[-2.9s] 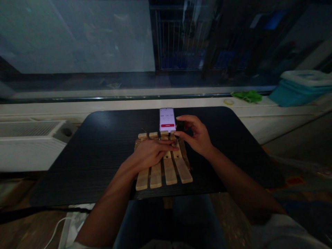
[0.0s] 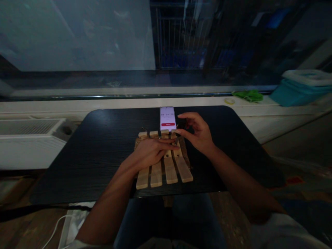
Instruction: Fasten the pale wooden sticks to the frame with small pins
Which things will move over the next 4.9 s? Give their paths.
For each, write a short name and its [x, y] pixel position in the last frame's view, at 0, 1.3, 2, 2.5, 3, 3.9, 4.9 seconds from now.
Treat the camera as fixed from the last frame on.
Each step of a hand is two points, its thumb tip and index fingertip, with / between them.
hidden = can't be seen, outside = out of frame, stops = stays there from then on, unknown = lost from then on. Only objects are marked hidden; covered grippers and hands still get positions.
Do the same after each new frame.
right hand: [175, 131]/[177, 119] [175, 132]/[172, 119] [176, 132]/[170, 121] [177, 130]/[173, 117] [176, 129]/[175, 118] [176, 131]/[173, 114] [176, 129]/[169, 119]

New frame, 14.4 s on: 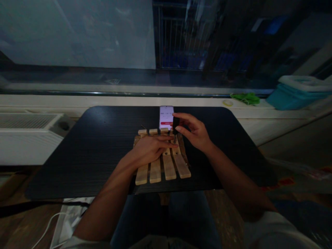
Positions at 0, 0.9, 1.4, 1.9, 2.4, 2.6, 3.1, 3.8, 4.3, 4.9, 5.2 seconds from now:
left hand: [164, 146]/[177, 145] [160, 146]/[176, 146] [158, 147]/[177, 145] [159, 146]/[177, 144] [159, 147]/[176, 145] [159, 146]/[177, 144] [159, 147]/[178, 145] [161, 147]/[177, 145] [161, 146]/[177, 145] [157, 147]/[177, 147] [158, 147]/[176, 147]
right hand: [175, 128]/[171, 116] [177, 129]/[172, 116] [176, 128]/[173, 116] [176, 128]/[175, 116] [177, 129]/[175, 116] [176, 130]/[174, 118] [177, 129]/[177, 118] [176, 130]/[176, 118] [179, 129]/[178, 116] [175, 128]/[173, 116] [173, 127]/[173, 114]

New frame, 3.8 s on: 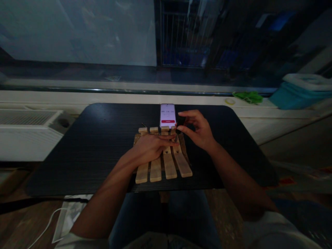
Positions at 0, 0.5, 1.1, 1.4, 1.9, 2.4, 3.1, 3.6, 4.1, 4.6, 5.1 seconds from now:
left hand: [161, 145]/[178, 143] [162, 145]/[178, 143] [158, 145]/[178, 146] [158, 145]/[177, 146] [158, 145]/[179, 145] [158, 145]/[178, 146] [158, 145]/[178, 146] [162, 145]/[178, 146] [166, 150]/[180, 148] [168, 153]/[179, 151] [169, 155]/[179, 150]

